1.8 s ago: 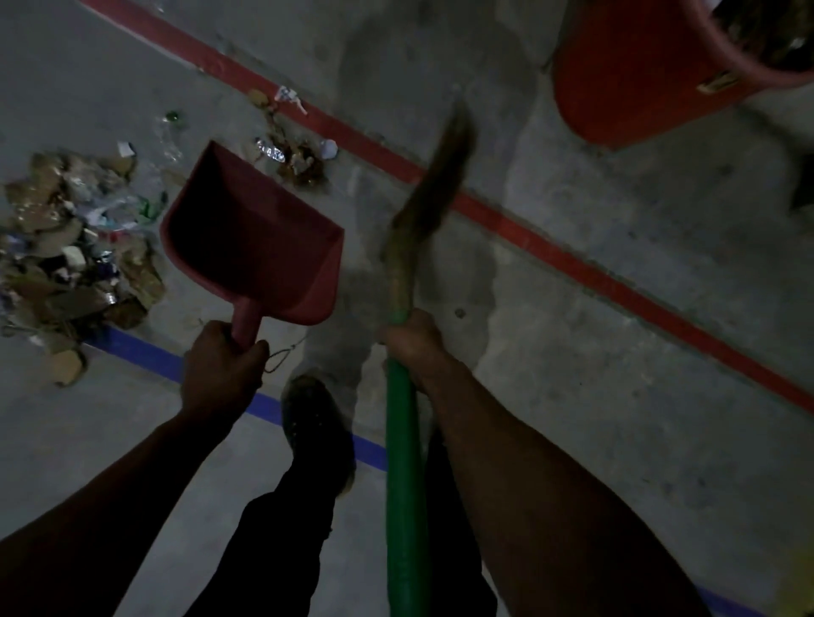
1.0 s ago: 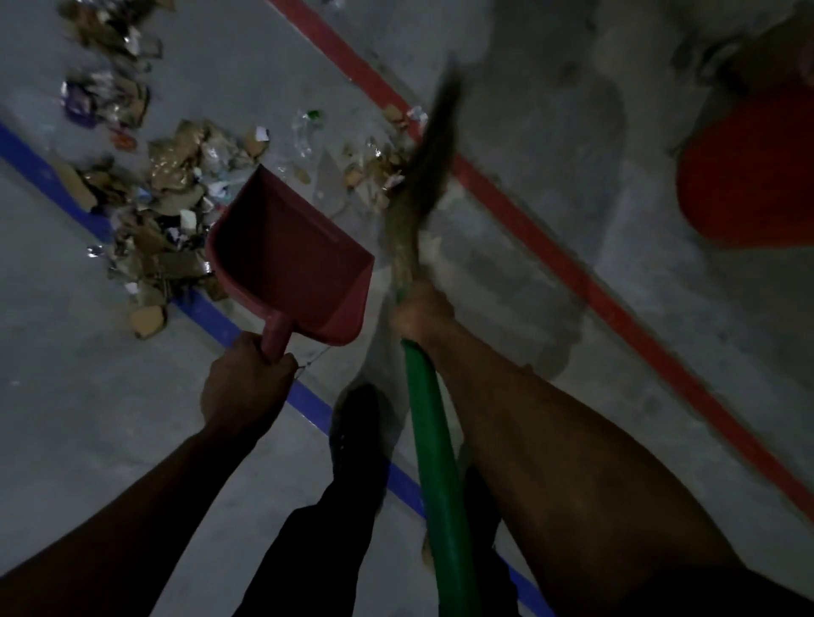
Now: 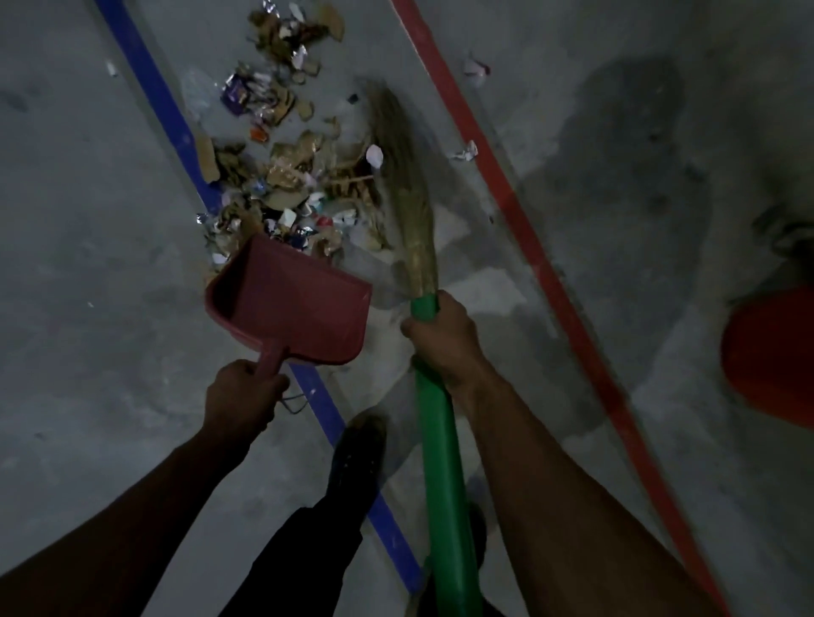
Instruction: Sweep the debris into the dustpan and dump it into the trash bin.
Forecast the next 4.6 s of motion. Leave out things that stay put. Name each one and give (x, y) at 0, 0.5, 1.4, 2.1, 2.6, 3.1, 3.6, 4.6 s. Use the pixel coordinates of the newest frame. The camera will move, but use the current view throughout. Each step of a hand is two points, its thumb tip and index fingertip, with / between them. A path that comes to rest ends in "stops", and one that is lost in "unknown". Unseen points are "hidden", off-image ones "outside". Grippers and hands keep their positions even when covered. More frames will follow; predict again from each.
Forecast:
red plastic dustpan: (290, 303) (386, 196) (377, 190) (325, 296) (259, 438) (217, 523) (213, 510) (195, 549)
grass broom with green handle: (425, 305) (631, 190) (552, 127) (438, 206) (410, 304) (306, 395) (362, 346) (350, 451)
pile of cardboard and wrapper debris: (282, 184) (301, 140) (301, 140) (287, 172) (267, 192) (284, 197) (312, 144) (316, 134)
left hand: (281, 381)/(275, 388) (387, 274)/(385, 289) (424, 243)/(416, 268) (375, 325)/(374, 344) (307, 465)/(326, 489) (273, 528)/(281, 550) (268, 530)/(284, 554) (256, 555)/(265, 584)
right hand: (408, 323)/(413, 307) (603, 197)/(608, 199) (545, 152)/(536, 140) (436, 230)/(428, 219) (410, 335)/(405, 322) (299, 418)/(310, 407) (353, 365)/(359, 364) (355, 477)/(347, 467)

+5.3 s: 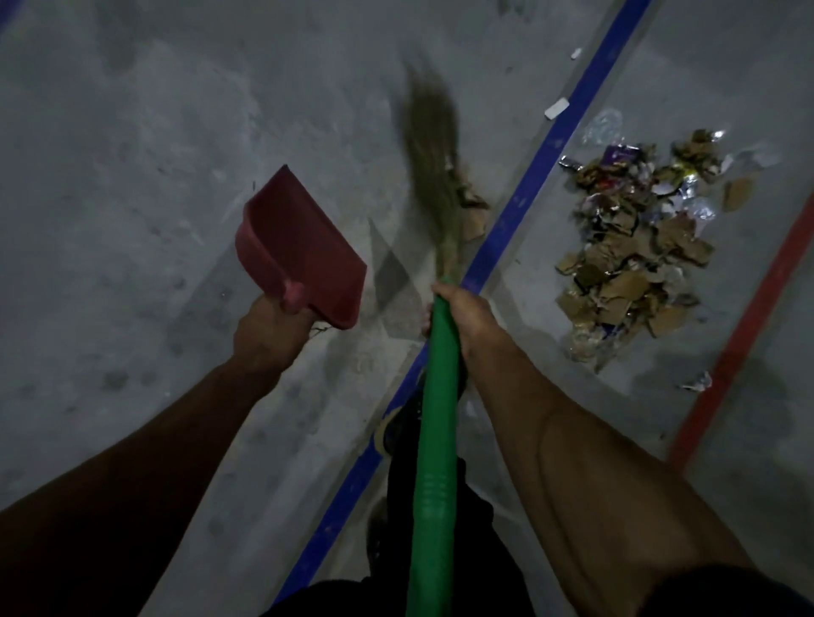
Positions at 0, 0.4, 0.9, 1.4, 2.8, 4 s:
red plastic dustpan: (300, 251) (364, 155) (441, 43) outside (392, 28) outside
grass broom with green handle: (445, 293) (548, 237) (585, 163) (545, 35) (485, 299) outside
pile of cardboard and wrapper debris: (636, 242) (640, 230) (657, 235) (637, 249) stops
left hand: (319, 303)/(304, 320) (363, 218)/(353, 232) (423, 103)/(404, 117) (413, 13)/(392, 18) (352, 83)/(332, 89) outside
right hand: (427, 287)/(428, 298) (522, 241)/(520, 249) (580, 145)/(569, 155) (530, 19)/(528, 51) (471, 290)/(467, 310) outside/(616, 3)

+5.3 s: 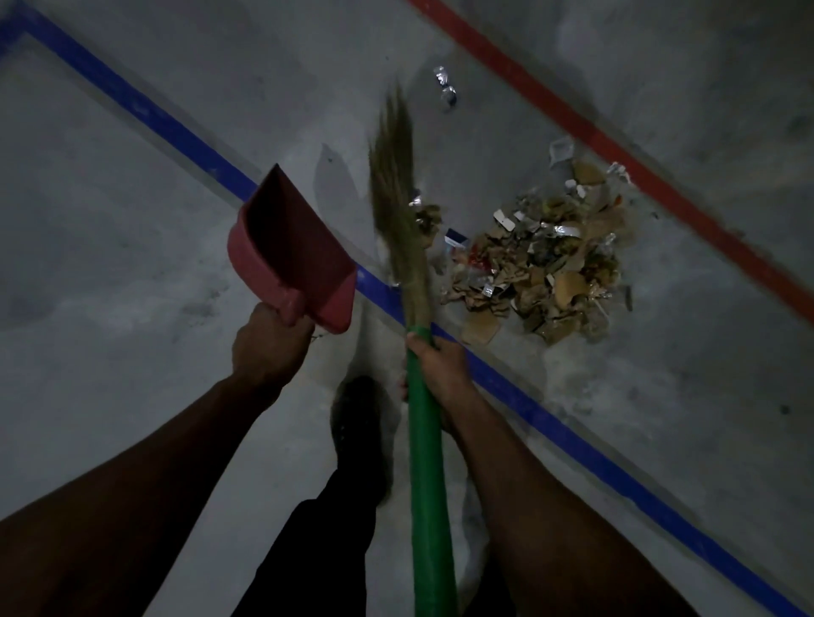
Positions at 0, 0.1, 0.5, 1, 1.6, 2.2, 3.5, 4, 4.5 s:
red plastic dustpan: (293, 252) (297, 251) (302, 229) (297, 213) (311, 250) (351, 258) (266, 246) (460, 264) (599, 320)
grass broom with green handle: (420, 333) (454, 337) (466, 270) (484, 268) (449, 390) (554, 354) (489, 312) (620, 325) (794, 319)
pile of cardboard and wrapper debris: (541, 261) (543, 260) (559, 254) (552, 252) (547, 259) (568, 250) (602, 255) (603, 251) (619, 278)
left hand: (306, 316)/(290, 330) (310, 315)/(294, 329) (312, 296)/(299, 307) (303, 282)/(291, 294) (321, 315)/(295, 316) (354, 318)/(332, 320) (284, 302)/(271, 312) (450, 319)/(444, 338) (600, 385)/(600, 401)
right hand: (405, 336)/(404, 347) (440, 340)/(437, 351) (453, 273)/(450, 278) (474, 252)/(468, 269) (435, 399)/(433, 401) (543, 353)/(542, 367) (479, 303)/(478, 326) (613, 314)/(605, 332) (787, 309)/(777, 323)

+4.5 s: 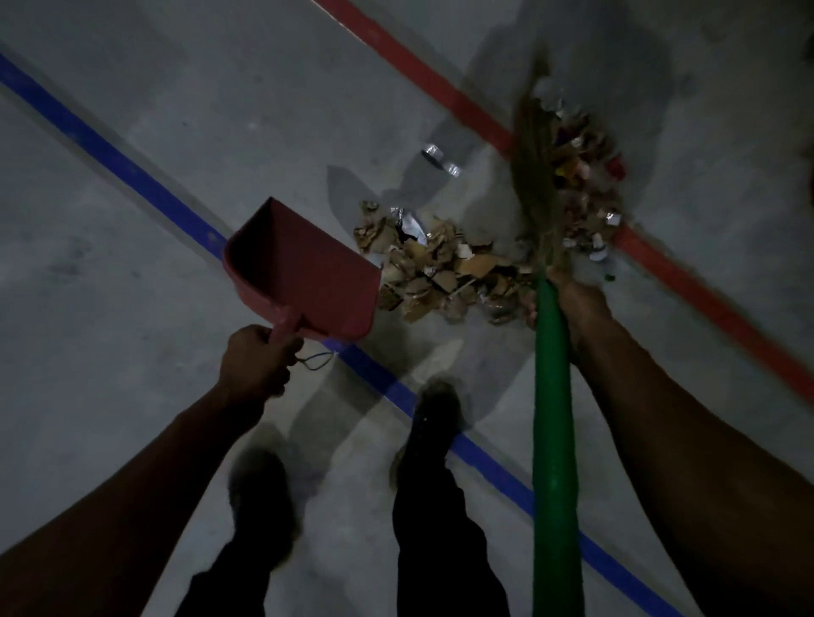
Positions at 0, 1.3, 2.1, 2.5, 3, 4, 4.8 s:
red plastic dustpan: (301, 274) (171, 382) (171, 311) (190, 232) (208, 226) (388, 389) (452, 352)
grass broom with green handle: (547, 282) (341, 448) (349, 279) (313, 166) (487, 288) (604, 395) (613, 347)
pile of cardboard and wrapper debris: (490, 248) (552, 214) (552, 214) (552, 214) (534, 236) (527, 235) (517, 228)
left hand: (298, 337)/(294, 352) (188, 444)/(183, 439) (183, 374)/(176, 388) (201, 296)/(200, 307) (211, 302)/(204, 312) (355, 449)/(350, 452) (420, 399)/(403, 402)
right hand: (541, 271)/(532, 287) (321, 451)/(333, 449) (325, 286)/(336, 295) (292, 157)/(310, 164) (468, 283)/(467, 293) (587, 410)/(604, 396) (600, 357)/(612, 339)

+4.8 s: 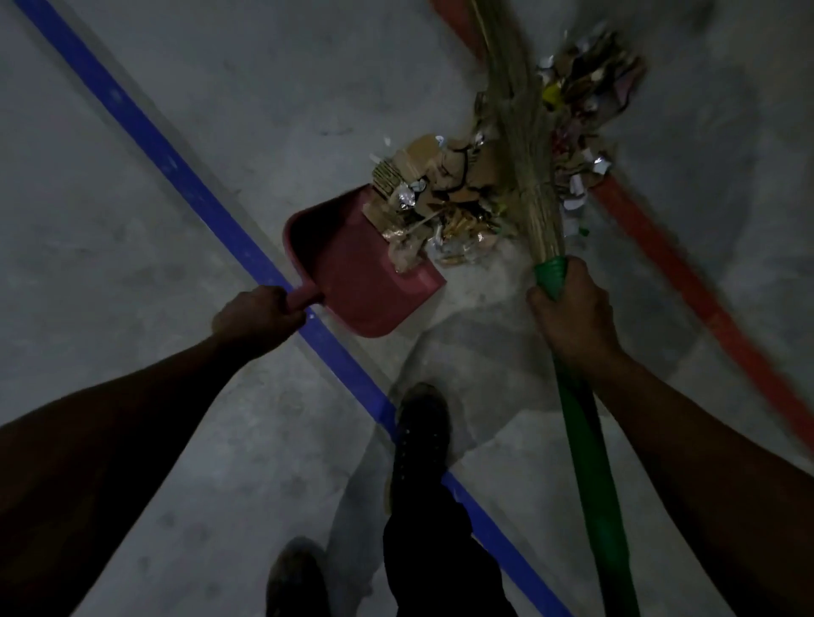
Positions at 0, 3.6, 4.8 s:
red plastic dustpan: (360, 262) hidden (402, 219)
grass broom with green handle: (552, 275) (653, 211) (547, 299)
pile of cardboard and wrapper debris: (490, 172) (464, 172) (450, 156)
right hand: (532, 283)/(553, 267) (626, 226)/(652, 214) (536, 308)/(546, 287)

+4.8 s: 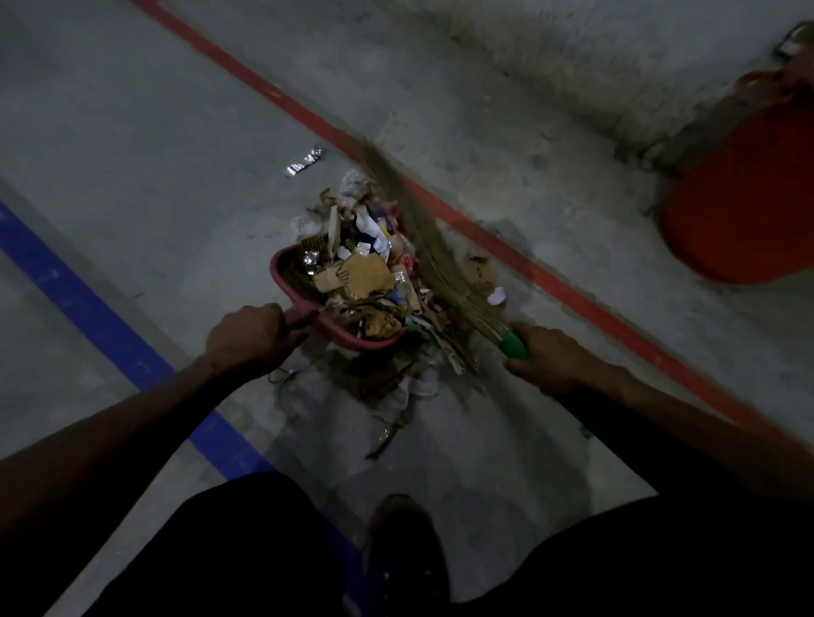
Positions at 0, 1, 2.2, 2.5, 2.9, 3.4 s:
red plastic dustpan: (341, 293) (366, 201) hidden hidden hidden outside
grass broom with green handle: (513, 345) (621, 332) hidden hidden hidden outside
pile of cardboard and wrapper debris: (375, 274) (405, 157) hidden hidden hidden outside
left hand: (310, 329)/(275, 331) (316, 274)/(275, 296) unknown
right hand: (505, 356)/(506, 336) (606, 351)/(613, 276) unknown

